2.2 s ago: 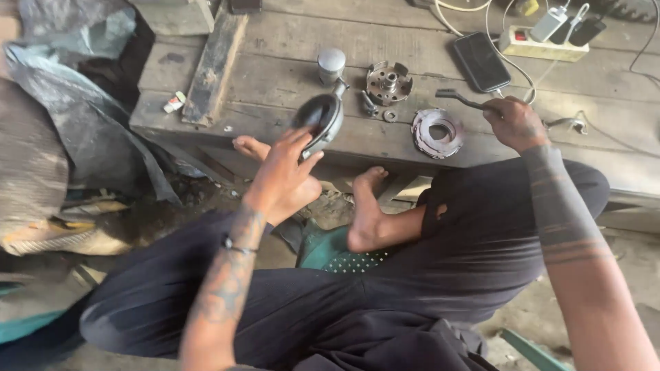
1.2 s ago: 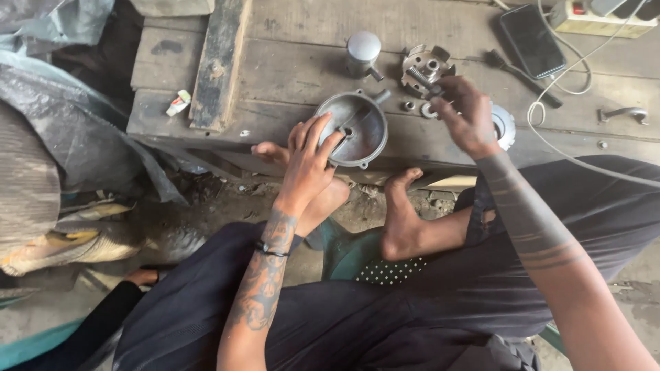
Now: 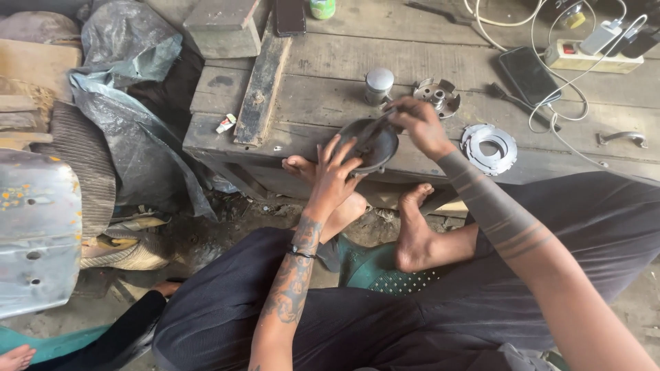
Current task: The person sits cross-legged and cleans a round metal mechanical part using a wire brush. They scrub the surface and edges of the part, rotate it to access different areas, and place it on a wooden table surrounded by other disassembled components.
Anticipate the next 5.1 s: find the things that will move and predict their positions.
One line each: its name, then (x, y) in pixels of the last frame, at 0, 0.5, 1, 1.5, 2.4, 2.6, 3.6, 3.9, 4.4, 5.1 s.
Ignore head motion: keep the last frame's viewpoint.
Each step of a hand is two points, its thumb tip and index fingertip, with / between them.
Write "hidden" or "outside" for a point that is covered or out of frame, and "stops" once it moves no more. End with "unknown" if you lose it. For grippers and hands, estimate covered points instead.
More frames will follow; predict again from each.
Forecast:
round silver metal cover with spout: (368, 145) (353, 175) (341, 272) (371, 295) (395, 257) (399, 233) (411, 184) (364, 195) stops
threaded steel bolt shaft: (379, 124) (463, 119) (363, 259) (385, 270) (391, 245) (375, 248) (413, 190) (355, 201) (367, 201) (373, 195)
toothed metal washer: (439, 133) (439, 133) (439, 133) (439, 133) (439, 133) (439, 133) (439, 133) (439, 133) (434, 123) (370, 193)
left hand: (367, 177)/(362, 164) (297, 181)/(308, 177) (288, 189)/(326, 232) (341, 219)/(366, 256) (373, 185)/(375, 221) (358, 173)/(364, 206) (414, 198)/(409, 185) (349, 202)/(352, 191) (354, 205)/(355, 192) (360, 201)/(359, 190)
right hand: (391, 117)/(385, 107) (487, 137)/(481, 117) (389, 284)/(373, 259) (404, 297)/(394, 277) (417, 276)/(402, 238) (475, 293)/(404, 225) (442, 198)/(426, 178) (406, 190)/(398, 191) (432, 133)/(441, 123) (373, 188)/(370, 183)

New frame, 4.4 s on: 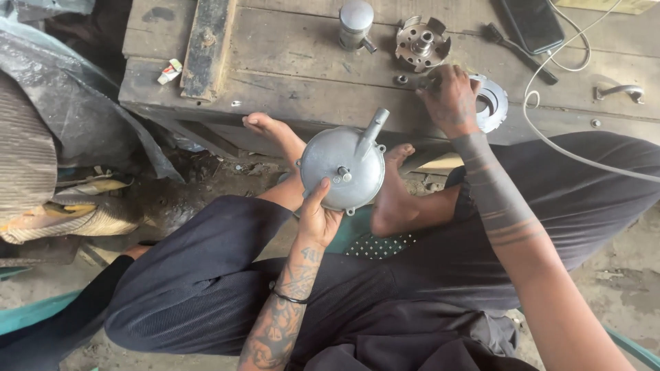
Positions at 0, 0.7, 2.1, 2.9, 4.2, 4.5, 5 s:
round silver metal cover with spout: (341, 168) (343, 168) (320, 164) (316, 172) (315, 168) (307, 168) (316, 169)
threaded steel bolt shaft: (344, 174) (348, 170) (332, 167) (339, 179) (346, 179) (339, 179) (345, 181)
toothed metal washer: (422, 83) (342, 176) (328, 165) (332, 177) (337, 176) (330, 176) (337, 179)
small steel nut: (401, 79) (401, 79) (395, 126) (349, 189) (357, 180) (351, 183) (356, 185)
left hand: (327, 183)/(329, 166) (334, 178)/(334, 164) (323, 179)/(312, 160) (329, 185)/(323, 185) (338, 191)/(320, 176) (329, 191)/(312, 175) (338, 193)/(318, 180)
right hand: (419, 96)/(429, 83) (345, 170)/(342, 164) (394, 139)/(398, 108) (350, 195)/(345, 185) (352, 163)/(360, 201) (356, 194)/(351, 164) (348, 202)/(351, 171)

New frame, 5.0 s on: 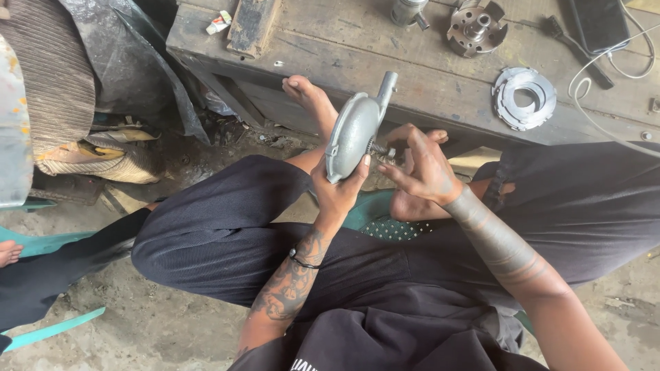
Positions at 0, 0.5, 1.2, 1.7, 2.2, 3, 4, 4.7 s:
round silver metal cover with spout: (353, 136) (358, 139) (353, 137) (356, 138) (359, 139) (358, 140) (337, 132) (337, 133)
threaded steel bolt shaft: (379, 151) (384, 152) (379, 151) (381, 152) (382, 152) (383, 153) (362, 143) (361, 145)
toothed metal washer: (371, 148) (375, 148) (372, 148) (374, 148) (376, 149) (377, 150) (354, 140) (353, 143)
small steel nut: (391, 155) (394, 155) (389, 155) (390, 153) (391, 157) (391, 156) (371, 147) (370, 149)
left hand: (371, 162)/(353, 147) (374, 163)/(358, 147) (369, 163)/(353, 148) (373, 164)/(357, 148) (374, 165)/(359, 149) (373, 165)/(358, 149) (350, 148)/(339, 141) (349, 148)/(330, 137)
right hand: (381, 169)/(388, 140) (407, 144)/(397, 160) (381, 160)/(391, 142) (392, 161)/(394, 159) (397, 146)/(399, 160) (398, 159)/(392, 132) (384, 179)/(401, 188) (386, 183)/(377, 152)

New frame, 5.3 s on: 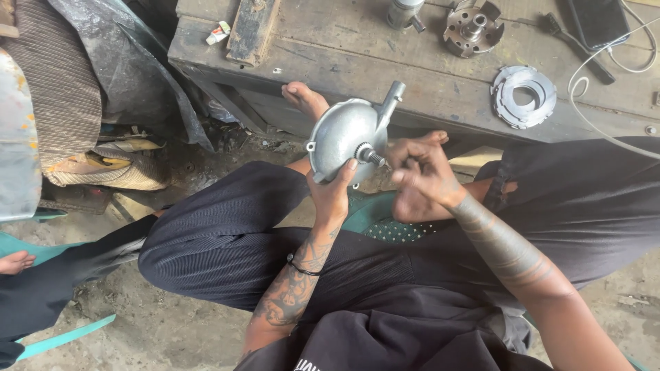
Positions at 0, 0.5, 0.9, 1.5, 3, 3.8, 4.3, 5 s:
round silver metal cover with spout: (348, 142) (350, 144) (356, 146) (364, 152) (369, 156) (370, 157) (377, 159) (370, 155)
threaded steel bolt shaft: (372, 158) (373, 159) (378, 161) (388, 161) (396, 171) (392, 167) hidden hidden
left hand: (361, 159)/(347, 149) (362, 161)/(346, 146) (365, 162)/(352, 150) (382, 173)/(362, 147) (383, 179)/(373, 157) (386, 178)/(377, 158) (388, 182)/(382, 160) (390, 182)/(369, 155)
right hand: (392, 178)/(389, 169) (391, 172)/(395, 166) (386, 176)/(389, 150) (384, 166)/(384, 152) (399, 145)/(391, 181) (387, 167)/(390, 155) (392, 158)/(393, 177) (389, 171)/(390, 160)

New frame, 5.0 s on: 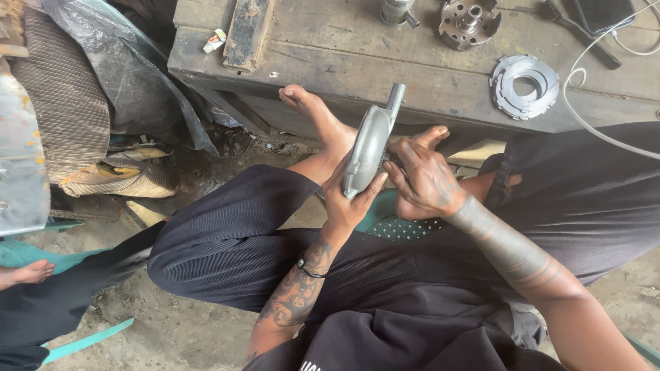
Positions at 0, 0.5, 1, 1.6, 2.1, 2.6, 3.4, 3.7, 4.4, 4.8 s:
round silver metal cover with spout: (367, 150) (377, 156) (384, 171) (381, 176) (372, 173) (365, 165) (367, 168) (371, 168) (365, 162) (363, 160)
threaded steel bolt shaft: hidden hidden (380, 172) (376, 178) (366, 175) (393, 173) (394, 177) (393, 176) (390, 173) (385, 169)
left hand: (388, 175)/(366, 150) (387, 180)/(385, 164) (386, 195)/(379, 198) (384, 203)/(381, 202) (383, 196)/(377, 199) (377, 186)/(367, 187) (380, 190)/(371, 190) (383, 192)/(374, 192) (381, 182)/(364, 180) (383, 181)/(363, 161)
right hand: (385, 164)/(386, 153) (405, 163)/(392, 169) (412, 159)/(404, 163) (411, 155)/(403, 164) (411, 158)/(404, 170) (389, 183)/(389, 172) (386, 184)/(385, 166) (393, 176)/(390, 188) (390, 180)/(384, 164) (384, 178)/(391, 159)

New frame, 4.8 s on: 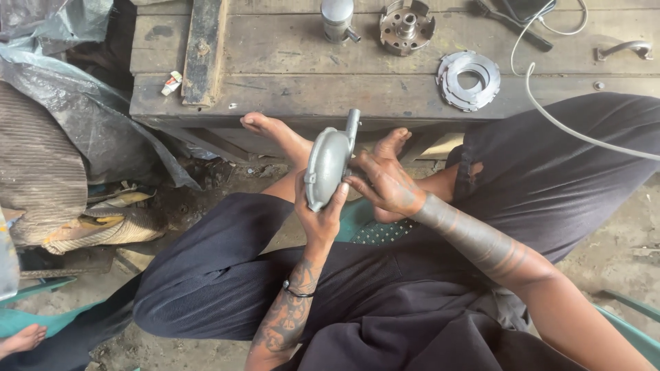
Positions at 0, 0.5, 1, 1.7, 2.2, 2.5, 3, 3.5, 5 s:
round silver metal cover with spout: (327, 168) (319, 169) (321, 169) (325, 170) (341, 177) (347, 160) (378, 91) (371, 88) (365, 82)
threaded steel bolt shaft: (350, 173) (340, 173) (349, 173) (332, 172) (342, 176) (347, 159) (381, 78) (372, 75) hidden
toothed metal washer: (344, 172) (337, 172) (341, 172) (331, 171) (342, 177) (347, 160) (380, 82) (371, 79) hidden
small steel nut: (348, 173) (342, 172) (346, 172) (332, 172) (342, 176) (347, 159) (380, 80) (372, 77) hidden
left hand: (350, 185)/(328, 168) (343, 181)/(314, 162) (342, 183)/(318, 165) (322, 174)/(305, 159) (316, 167)/(317, 163) (306, 160)/(322, 151) (345, 166)/(335, 148) (356, 168)/(342, 147) (373, 60)/(369, 56)
right hand: (349, 182)/(354, 163) (348, 178)/(341, 177) (343, 185)/(346, 162) (374, 171)/(350, 130) (378, 187)/(369, 145) (381, 171)/(384, 124) (403, 118)/(418, 85) (404, 106)/(408, 75) (372, 70)/(372, 56)

